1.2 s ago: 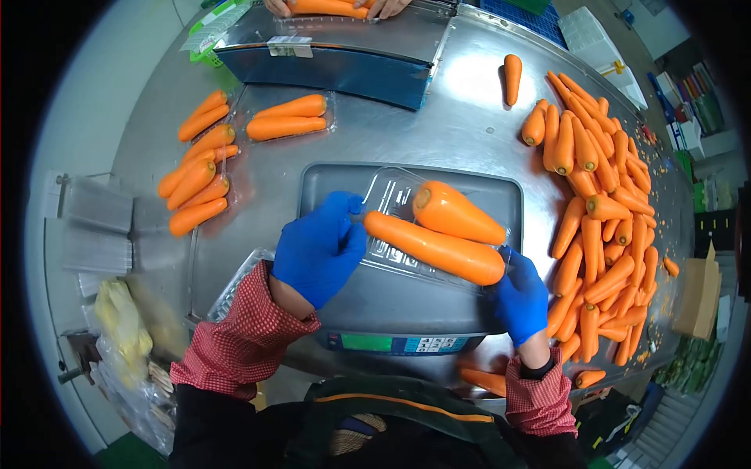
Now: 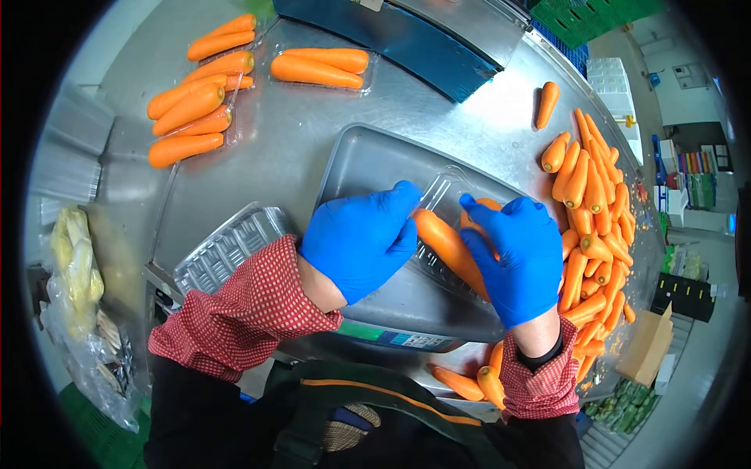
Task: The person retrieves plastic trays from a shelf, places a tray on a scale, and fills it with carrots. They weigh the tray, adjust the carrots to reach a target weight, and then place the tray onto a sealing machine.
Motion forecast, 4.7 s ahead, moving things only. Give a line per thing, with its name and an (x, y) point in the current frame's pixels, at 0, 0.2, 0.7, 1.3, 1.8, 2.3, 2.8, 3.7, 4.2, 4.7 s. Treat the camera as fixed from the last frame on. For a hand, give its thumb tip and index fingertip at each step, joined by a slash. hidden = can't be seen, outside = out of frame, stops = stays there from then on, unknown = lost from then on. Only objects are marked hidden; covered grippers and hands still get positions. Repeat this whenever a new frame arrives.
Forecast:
clear plastic tray: (452, 229) (450, 229) (454, 241) (451, 201) (488, 19) stops
long carrot: (452, 250) (448, 249) (461, 259) (453, 214) (483, 19) stops
thick carrot: (482, 218) (486, 218) (493, 240) (492, 189) (506, 16) stops
clear plastic tray: (229, 252) (229, 252) (229, 252) (229, 252) (229, 252) (245, 267) (242, 268) (478, 303) (511, 297) (485, 293)
long tapered carrot: hidden hidden hidden hidden hidden (593, 247) (571, 295) (559, 298) (492, 300) (466, 302)
thick tapered carrot: hidden hidden hidden hidden hidden (565, 268) (565, 268) (565, 268) (573, 270) (598, 283)
left hand: (401, 225)/(409, 196) (403, 226)/(410, 199) (393, 224)/(398, 198) (367, 169)/(368, 156) outside (243, 247)/(234, 228) (257, 293)/(253, 288) (452, 323)/(472, 316) (464, 301)/(488, 271) (414, 281)/(436, 240)
right hand: (473, 235)/(475, 209) (473, 227)/(475, 216) (550, 240)/(546, 247) (524, 253)/(524, 241) (532, 69)/(528, 70) (605, 249)/(609, 243) (559, 309)/(570, 299) (538, 318)/(583, 272) (575, 258)/(602, 245) (618, 307)/(654, 298)

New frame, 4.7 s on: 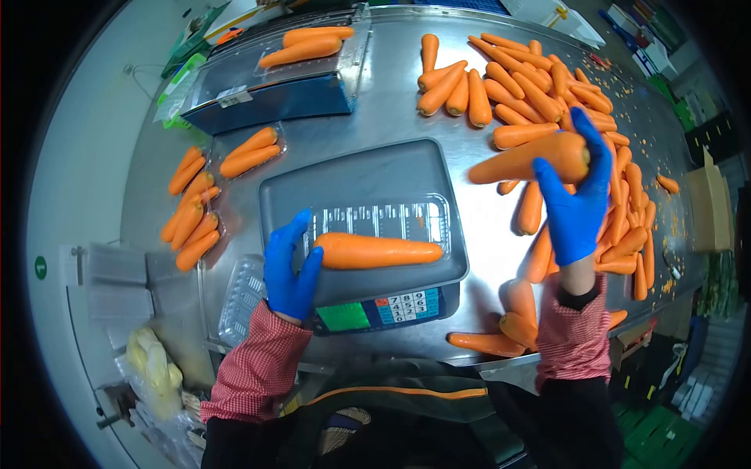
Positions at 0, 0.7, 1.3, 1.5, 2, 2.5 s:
clear plastic tray: (378, 234) (370, 237) (344, 110) (351, 130) stops
long tapered carrot: (375, 251) (369, 252) (340, 120) (350, 140) stops
thick tapered carrot: (534, 161) (386, 219) (351, 99) (358, 122) stops
medium carrot: (478, 98) (478, 98) (478, 98) (478, 98) (471, 96) (505, 182)
left hand: (314, 252)/(304, 217) (305, 254)/(303, 239) (293, 141)/(293, 131) (299, 152)/(302, 138) (263, 297)/(255, 297) (268, 311)/(265, 301)
right hand: (533, 162)/(574, 117) (436, 241)/(446, 218) (396, 109)/(400, 105) (402, 118)/(409, 116) (472, 111)/(492, 92) (507, 189)/(513, 178)

